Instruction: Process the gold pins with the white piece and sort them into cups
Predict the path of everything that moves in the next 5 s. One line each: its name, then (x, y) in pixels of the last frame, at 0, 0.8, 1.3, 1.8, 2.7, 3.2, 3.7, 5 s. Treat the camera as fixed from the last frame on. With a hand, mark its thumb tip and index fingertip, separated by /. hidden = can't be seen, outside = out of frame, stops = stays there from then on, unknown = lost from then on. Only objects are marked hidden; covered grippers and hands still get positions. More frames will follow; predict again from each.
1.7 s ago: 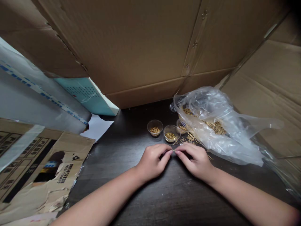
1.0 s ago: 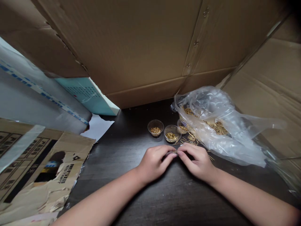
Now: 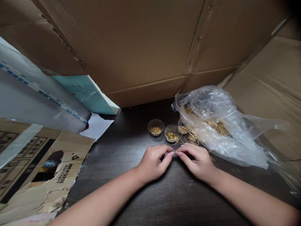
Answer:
thin gold pin: (175, 152) (176, 154) (177, 154) (177, 151) (176, 153) (177, 156) (179, 156) (218, 127)
left hand: (173, 154)/(175, 156) (175, 158)/(176, 158) (175, 158)/(177, 156) (175, 156)/(177, 154) (174, 156)/(177, 157) (174, 159)/(178, 158) (177, 161)/(179, 159) outside
right hand: (179, 153)/(177, 155) (179, 154)/(180, 160) (179, 154)/(178, 159) (180, 152)/(178, 154) (178, 156)/(175, 157) (179, 156)/(179, 162) (181, 156)/(179, 163) (220, 129)/(219, 131)

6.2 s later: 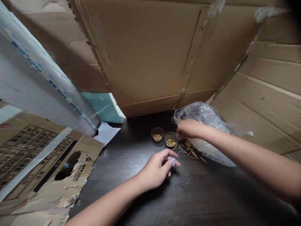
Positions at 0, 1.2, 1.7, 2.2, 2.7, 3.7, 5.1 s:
small folded white piece: (171, 161) (162, 154) (158, 150) (160, 151) (165, 156) (164, 156) (163, 154)
small folded white piece: hidden hidden hidden (200, 150) (176, 155) (175, 153) (175, 152)
left hand: (175, 160)/(177, 158) (167, 152)/(169, 155) (164, 146)/(164, 151) (167, 149)/(166, 153) (170, 155)/(171, 157) stops
right hand: (183, 135)/(181, 136) (172, 150)/(169, 153) unknown

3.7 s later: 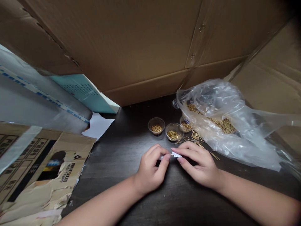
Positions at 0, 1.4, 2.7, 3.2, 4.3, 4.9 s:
right hand: (180, 159)/(173, 149) (182, 152)/(172, 148) (178, 158)/(170, 149) (177, 156)/(171, 153) (176, 157)/(174, 155) (177, 157)/(171, 155)

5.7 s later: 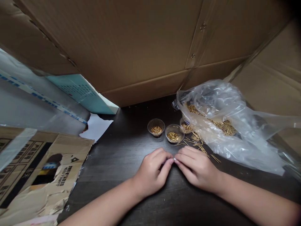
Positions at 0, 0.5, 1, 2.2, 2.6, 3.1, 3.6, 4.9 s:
small folded white piece: hidden hidden hidden (164, 159) (169, 152) (170, 157) (177, 158) (174, 158)
small folded white piece: (175, 159) (180, 160) (178, 161) (185, 158) (189, 154) (192, 157) (193, 159) (183, 156)
thin gold pin: (174, 159) (178, 159) (176, 161) (180, 156) (184, 152) (186, 156) (187, 158) (178, 155)
left hand: (172, 160)/(174, 163) (171, 140)/(179, 140) (178, 134)/(179, 137) (179, 156)/(178, 160) (176, 153)/(179, 150) (179, 158)/(177, 158) (178, 155)/(175, 155) (175, 158)/(176, 160)
right hand: (178, 161)/(175, 166) (182, 161)/(178, 165) (181, 163)/(176, 164) (183, 159)/(179, 157) (185, 155)/(184, 156) (187, 157)/(186, 158) (187, 159)/(185, 160) (181, 158)/(178, 159)

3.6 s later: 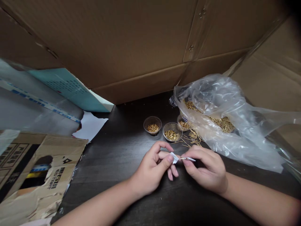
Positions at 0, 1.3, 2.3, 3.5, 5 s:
small folded white piece: (190, 159) (179, 155) (179, 153) (179, 160) (175, 162)
thin gold pin: (183, 158) (175, 155) (174, 154) (175, 158) (173, 161)
left hand: (174, 155)/(172, 154) (172, 157)/(173, 159) (171, 159)/(173, 158) (172, 161)/(175, 161) (169, 161)/(171, 165)
right hand: (184, 159)/(182, 160) (177, 158)/(174, 159) (178, 154)/(176, 156) (177, 159)/(185, 168) (177, 164)/(180, 171)

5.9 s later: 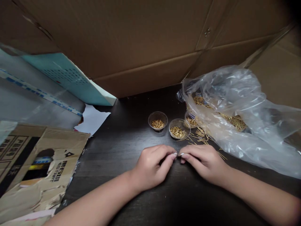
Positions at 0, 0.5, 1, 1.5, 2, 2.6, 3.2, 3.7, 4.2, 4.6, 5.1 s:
small folded white piece: (182, 154) (188, 155) (191, 157) (185, 152) (186, 150) (190, 153) (185, 154) (184, 157) (183, 157) (185, 155) (184, 158)
left hand: (175, 157)/(178, 157) (180, 155)/(181, 160) (183, 157)/(180, 158) (181, 155)/(180, 158) (180, 155)/(181, 157) (182, 155)/(181, 159) (181, 154)/(180, 159) (177, 160)/(180, 160) (175, 163)/(181, 160) (177, 160)/(180, 159) (179, 161)/(180, 160)
right hand: (183, 155)/(180, 160) (185, 157)/(181, 155) (186, 158)/(183, 158) (186, 155)/(179, 152) (185, 152)/(183, 148) (188, 155)/(185, 155) (186, 156)/(184, 157) (188, 158)/(183, 158) (186, 158)/(183, 162) (184, 157)/(182, 159) (185, 160)/(183, 166)

